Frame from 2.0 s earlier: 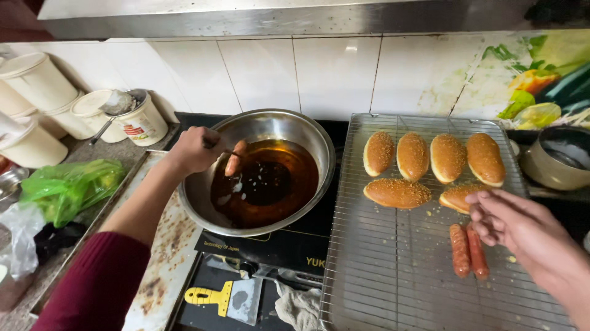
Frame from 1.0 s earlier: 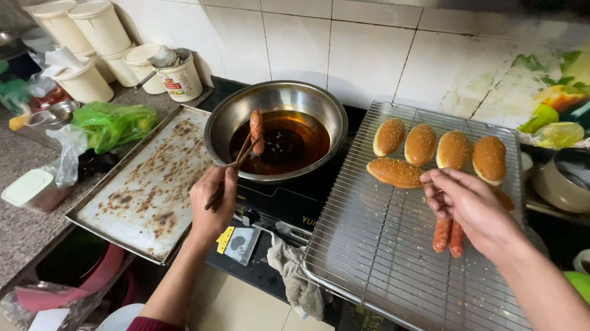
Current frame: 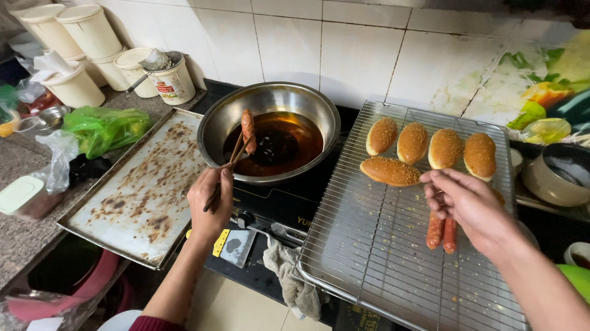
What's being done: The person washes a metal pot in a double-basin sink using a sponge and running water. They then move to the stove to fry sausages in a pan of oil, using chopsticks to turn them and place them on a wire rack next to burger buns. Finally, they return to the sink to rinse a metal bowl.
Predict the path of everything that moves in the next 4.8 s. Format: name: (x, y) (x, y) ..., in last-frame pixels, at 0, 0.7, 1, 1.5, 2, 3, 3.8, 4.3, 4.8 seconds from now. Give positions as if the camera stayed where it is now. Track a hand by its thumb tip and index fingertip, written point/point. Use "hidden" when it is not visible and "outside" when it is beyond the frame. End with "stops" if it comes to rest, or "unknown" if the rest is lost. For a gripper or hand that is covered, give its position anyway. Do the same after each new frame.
fried sausage: (248, 131) (249, 133) (233, 139) (234, 135) (229, 141) (230, 133) (226, 133) (218, 136) (339, 139)
pair of wooden chopsticks: (229, 167) (229, 168) (218, 171) (218, 168) (216, 169) (218, 168) (215, 167) (214, 166) (291, 172)
left hand: (225, 172)/(232, 169) (224, 171)/(232, 169) (216, 176)/(220, 182) (215, 172)/(220, 173) (215, 174)/(215, 182) (216, 174)/(218, 177) (214, 173)/(214, 180) (216, 172)/(215, 180) (296, 164)/(304, 177)
right hand: (433, 181)/(420, 183) (434, 178)/(421, 181) (433, 178)/(421, 181) (431, 180)/(420, 183) (434, 180)/(421, 183) (436, 181)/(424, 184) (436, 182)/(424, 186) (437, 184)/(425, 188) (475, 174)/(465, 179)

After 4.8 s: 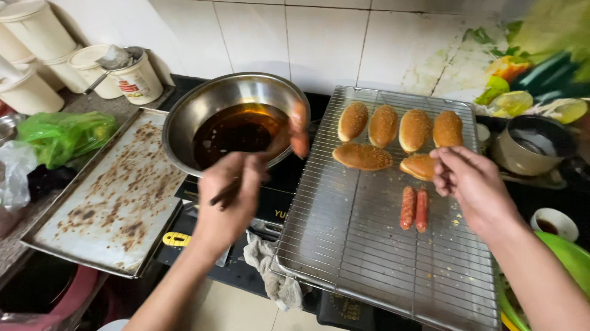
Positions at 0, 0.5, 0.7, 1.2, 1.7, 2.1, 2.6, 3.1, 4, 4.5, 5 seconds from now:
fried sausage: (299, 129) (392, 200) (394, 202) (388, 201) (391, 202) (393, 202) (391, 211) stops
pair of wooden chopsticks: (251, 167) (356, 188) (357, 188) (348, 190) (351, 201) (348, 200) (222, 172) (155, 202) (189, 189) stops
left hand: (254, 159)/(266, 172) (348, 179)/(358, 191) (351, 178)/(359, 189) (344, 178)/(351, 191) (347, 193)/(356, 204) (341, 190)/(350, 200) (215, 185)/(227, 169) (169, 223)/(158, 208) (188, 212)/(187, 184) (142, 301)/(121, 269) outside
right hand: (439, 153)/(430, 158) (470, 169)/(461, 173) (475, 173)/(465, 177) (453, 166)/(445, 172) (459, 170)/(449, 177) (456, 170)/(446, 175) (425, 163)/(418, 170) (372, 168)/(366, 174) (397, 195)/(389, 199) (283, 213)/(278, 222) outside

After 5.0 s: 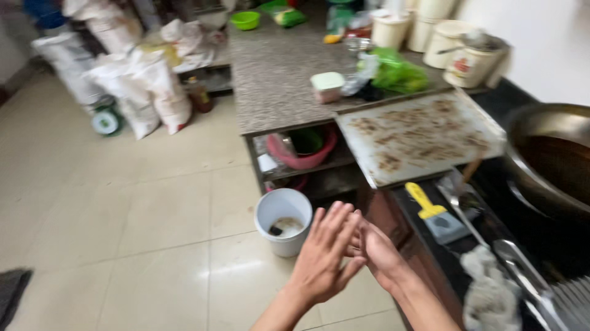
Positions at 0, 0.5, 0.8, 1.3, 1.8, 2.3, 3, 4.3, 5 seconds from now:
left hand: (363, 260)/(357, 218) (260, 231)/(262, 204) (306, 252)/(317, 230) outside outside outside (266, 199)/(271, 199) (273, 200)/(273, 201) (275, 207)/(279, 208)
right hand: (353, 213)/(334, 211) (287, 194)/(276, 195) (348, 236)/(343, 230) outside outside outside (302, 182)/(301, 185) (309, 160)/(307, 160) (320, 163)/(319, 165)

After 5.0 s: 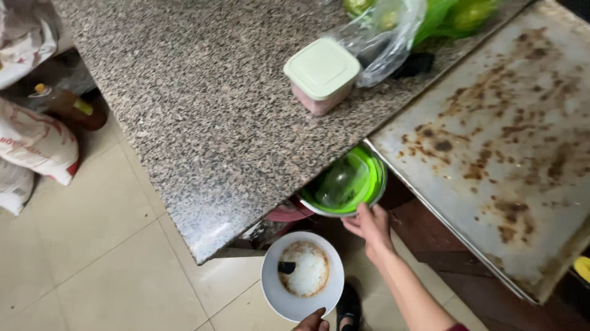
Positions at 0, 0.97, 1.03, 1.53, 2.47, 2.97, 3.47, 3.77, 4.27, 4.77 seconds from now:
small stainless steel bowl: (343, 184) (380, 276) (381, 273) (394, 265) (395, 300) outside outside hidden hidden hidden
green plastic colander with herbs: (346, 180) (382, 274) (380, 268) (351, 187) (324, 180) (385, 255) hidden hidden hidden hidden
left hand: (326, 317)/(326, 304) (323, 248)/(323, 242) (328, 246)/(328, 240) (318, 215)/(312, 216) (318, 187)/(318, 194) unknown
right hand: (359, 206)/(357, 208) (422, 306)/(414, 306) (422, 303)/(418, 306) (430, 295)/(428, 302) outside unknown

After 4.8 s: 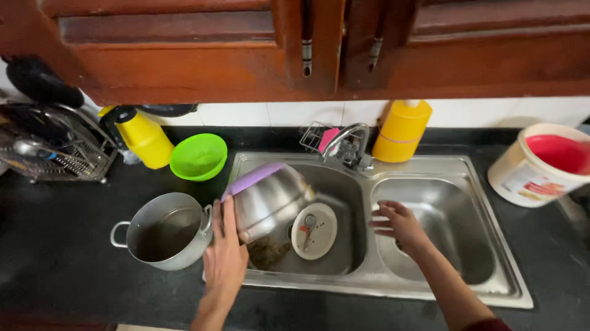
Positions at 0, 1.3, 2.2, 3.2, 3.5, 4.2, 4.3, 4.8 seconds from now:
small stainless steel bowl: (267, 200) (295, 198) (293, 214) (306, 218) (331, 221) (326, 215) (316, 213) (302, 215)
left hand: (235, 247)/(228, 198) (277, 212)/(253, 206) (266, 211)/(253, 198) (276, 217)/(273, 237) (301, 244)/(303, 243) (299, 233)/(296, 242) (285, 225)/(282, 235) (267, 231)/(266, 241)
right hand: (379, 205)/(376, 203) (334, 206)/(334, 208) (319, 225)/(316, 238) (334, 224)/(332, 230) (365, 211)/(368, 207) (356, 212)/(361, 219) (351, 214)/(350, 218) (377, 172)/(380, 172)

